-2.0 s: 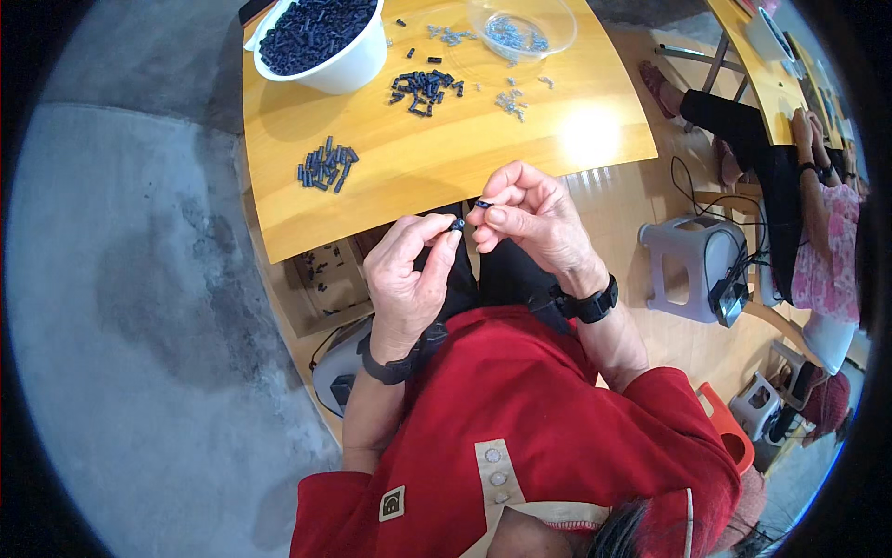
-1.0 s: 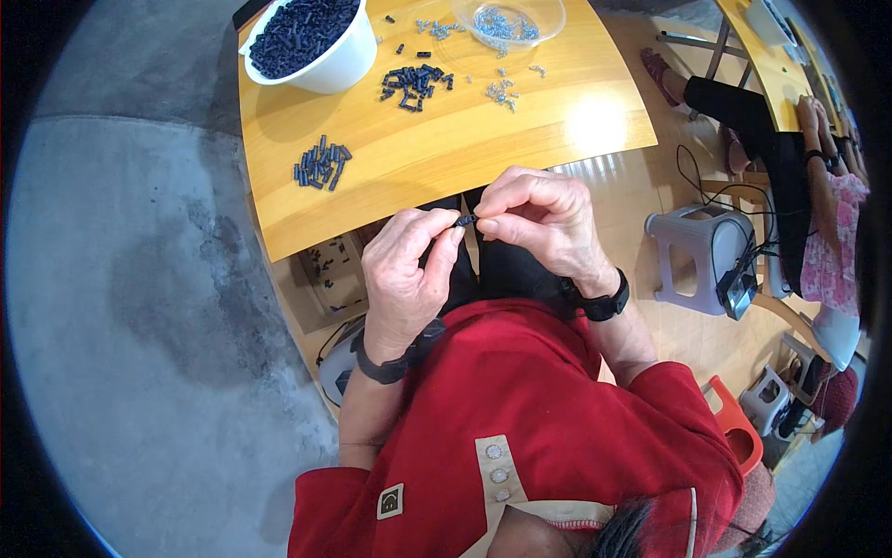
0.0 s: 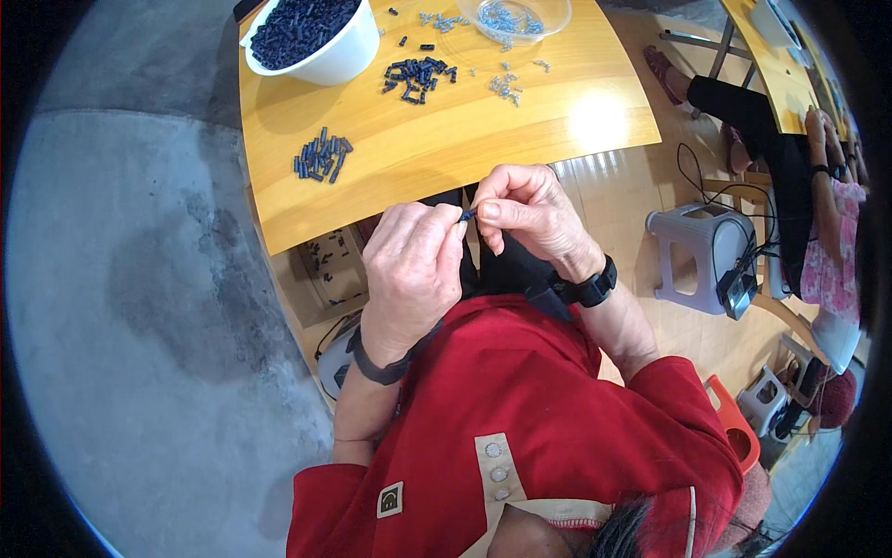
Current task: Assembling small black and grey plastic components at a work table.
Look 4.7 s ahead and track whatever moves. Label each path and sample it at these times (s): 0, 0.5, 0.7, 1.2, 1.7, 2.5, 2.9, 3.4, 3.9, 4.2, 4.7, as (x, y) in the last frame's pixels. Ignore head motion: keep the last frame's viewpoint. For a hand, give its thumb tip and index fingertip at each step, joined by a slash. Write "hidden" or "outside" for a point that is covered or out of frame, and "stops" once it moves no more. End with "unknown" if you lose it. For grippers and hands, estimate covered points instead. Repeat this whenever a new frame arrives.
black plastic sleeve: (464, 218) (457, 217) (467, 215) hidden hidden (321, 186) hidden hidden hidden hidden hidden
black plastic sleeve: hidden hidden hidden hidden hidden hidden hidden (362, 99) (355, 122) (388, 154) (388, 154)
left hand: (455, 221)/(456, 213) (452, 224)/(451, 214) (456, 221)/(455, 204) (455, 231)/(454, 211) (407, 217)/(398, 208) (332, 185)/(316, 184) (333, 191)/(316, 191) (413, 167)/(401, 147) (368, 129)/(366, 114) (371, 134)/(367, 125) (333, 206)/(331, 199)
right hand: (485, 205)/(482, 210) (475, 208)/(472, 218) (483, 198)/(454, 214) (470, 215)/(448, 228) (420, 204)/(416, 223) (471, 90)/(472, 82) (447, 105)/(423, 74) (479, 126)/(457, 90) (463, 150)/(453, 132) (453, 154)/(442, 143) (408, 156)/(405, 150)

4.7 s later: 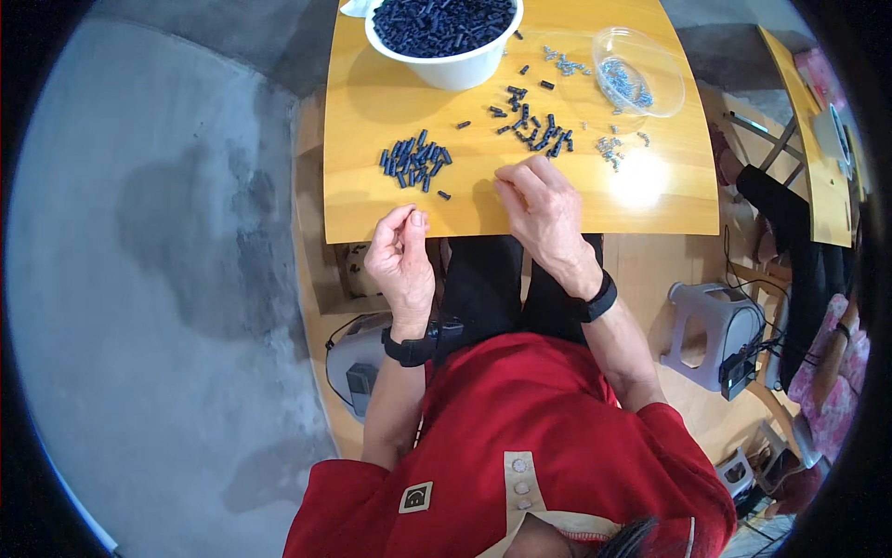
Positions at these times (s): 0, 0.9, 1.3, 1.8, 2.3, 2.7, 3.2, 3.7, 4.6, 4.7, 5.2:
black plastic sleeve: (445, 195) (477, 239) (521, 275) (548, 331) (534, 317) (524, 307) (512, 296) (401, 258) (511, 218) (512, 220) (517, 223)
left hand: (414, 214)/(412, 205) (480, 251)/(472, 227) (516, 288)/(516, 273) (546, 345)/(548, 330) (522, 346)/(523, 341) (531, 336)/(533, 323) (505, 303)/(509, 293) (394, 267)/(397, 254) (506, 229)/(506, 214) stops
right hand: (505, 187)/(504, 181) (570, 160)/(575, 156) (537, 272)/(542, 271) (567, 322)/(549, 344) (531, 354)/(532, 353) (554, 347)/(553, 345) (628, 284)/(629, 280) (733, 311)/(733, 308) (588, 133)/(596, 140) (587, 132)/(593, 139) (550, 214)/(549, 208)

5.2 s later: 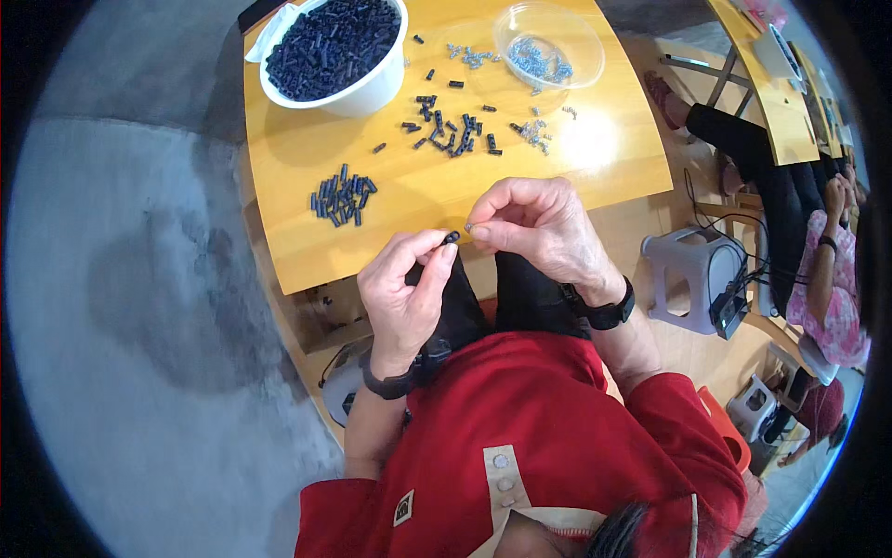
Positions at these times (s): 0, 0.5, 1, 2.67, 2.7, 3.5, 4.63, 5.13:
black plastic sleeve: (450, 239) (461, 253) (474, 284) (475, 258) (475, 258) (478, 257) hidden (361, 227)
tiny grey insert: (470, 227) (469, 249) hidden hidden hidden hidden hidden hidden
left hand: (445, 249)/(442, 234) (454, 261)/(449, 250) (467, 283)/(468, 276) (468, 266)/(467, 256) (468, 266)/(467, 256) (469, 263)/(466, 257) (477, 284)/(478, 271) (361, 235)/(353, 226)
right hand: (479, 224)/(477, 217) (478, 248)/(480, 245) (481, 281)/(480, 270) (502, 261)/(500, 254) (502, 262)/(500, 255) (507, 232)/(490, 241) (481, 274)/(483, 282) (463, 236)/(461, 236)

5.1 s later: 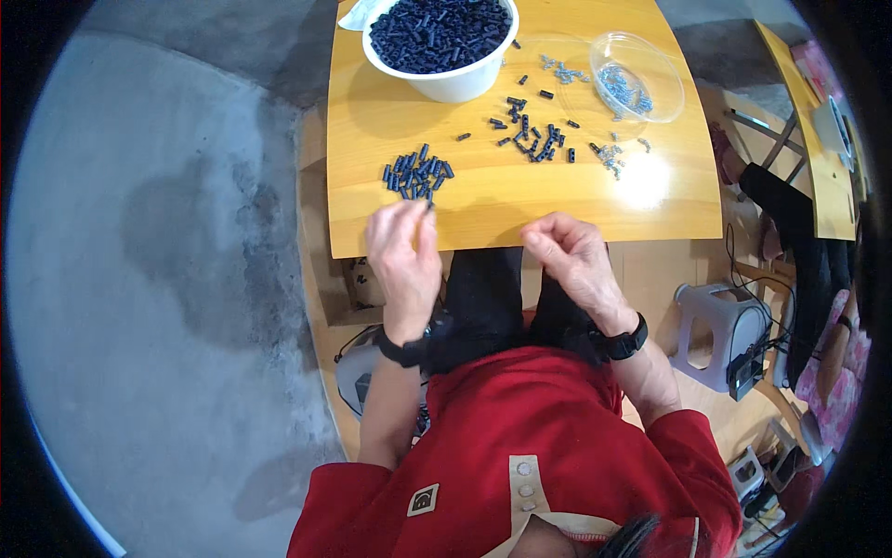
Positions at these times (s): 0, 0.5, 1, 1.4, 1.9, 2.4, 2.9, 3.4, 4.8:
black plastic sleeve: (429, 206) (397, 186) hidden hidden hidden hidden hidden hidden hidden
black plastic sleeve: (571, 155) (571, 155) (557, 177) (539, 243) (533, 256) (519, 255) (471, 234) (484, 233) (539, 248)
left hand: (427, 215)/(422, 204) (409, 186)/(396, 174) (484, 224)/(478, 210) (523, 248)/(531, 228) (516, 260)/(519, 245) (508, 261)/(507, 244) (468, 243)/(467, 230) (477, 243)/(475, 231) (519, 255)/(519, 241)
right hand: (526, 238)/(523, 238) (576, 165)/(582, 151) (558, 189)/(559, 187) (543, 248)/(533, 235) (534, 256)/(533, 259) (524, 262)/(531, 251) (500, 205)/(505, 198) (640, 180)/(643, 179) (630, 216)/(620, 198)

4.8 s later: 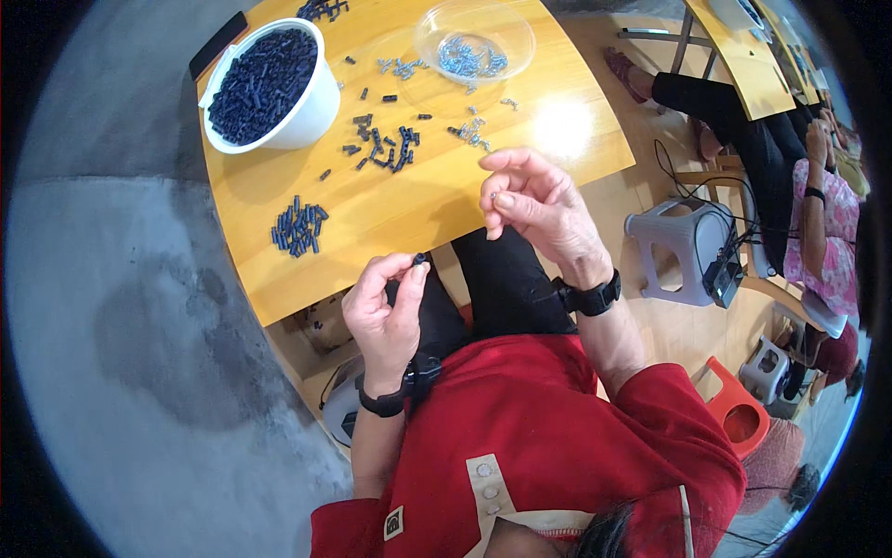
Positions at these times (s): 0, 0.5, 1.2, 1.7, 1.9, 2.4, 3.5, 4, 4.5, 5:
black plastic sleeve: (420, 259) (425, 276) (426, 278) (386, 272) (362, 273) (351, 277) (441, 267) (443, 268) (437, 276) (436, 287)
tiny grey insert: (493, 197) (434, 269) (428, 275) (379, 270) (363, 269) (353, 273) (446, 263) (446, 266) hidden hidden
small black plastic plug: (325, 174) (325, 174) (325, 174) (325, 174) (325, 174) hidden (458, 260) (455, 264) (441, 279) (441, 288)
left hand: (411, 269)/(407, 256) (420, 283)/(415, 275) (424, 286)/(416, 278) (389, 277)/(386, 270) (363, 281)/(361, 273) (353, 287)/(348, 277) (437, 274)/(431, 266) (436, 276)/(433, 270) (432, 282)/(430, 275) (440, 294)/(433, 285)
right hand: (503, 191)/(488, 175) (445, 273)/(438, 262) (438, 275)/(436, 270) (405, 285)/(386, 269) (379, 221)/(354, 196) (359, 218)/(343, 197) (471, 259)/(459, 244) (472, 266)/(465, 253) (468, 279)/(459, 273) (463, 287)/(458, 284)

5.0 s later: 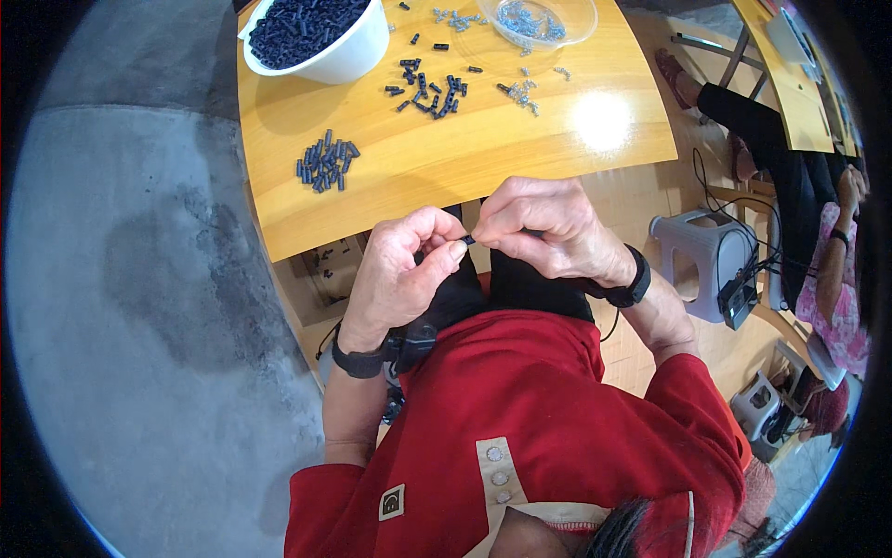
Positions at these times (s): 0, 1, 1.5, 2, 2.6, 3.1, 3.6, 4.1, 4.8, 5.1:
black plastic sleeve: (464, 240) (466, 233) (465, 230) (465, 221) (473, 229) (406, 204) (353, 185) (314, 172) (328, 171) hidden
small black plastic plug: (471, 239) (474, 230) (474, 225) (475, 215) hidden hidden hidden hidden hidden hidden
black plastic sleeve: hidden hidden hidden hidden hidden hidden hidden (442, 113) (451, 110) (467, 127)
left hand: (467, 248)/(460, 239) (460, 240)/(457, 235) (455, 234)/(454, 229) (459, 228)/(455, 222) (464, 235)/(467, 225) (449, 245)/(449, 237) (422, 233)/(418, 231) (321, 164)/(314, 164) (337, 161)/(328, 158) (390, 186)/(382, 179)
right hand: (492, 243)/(488, 239) (485, 237)/(477, 227) (487, 228)/(483, 218) (494, 194)/(477, 206) (480, 205)/(472, 228) (447, 232)/(453, 249) (416, 217)/(424, 242) (473, 109)/(475, 106) (477, 109)/(462, 101) (467, 136)/(464, 127)

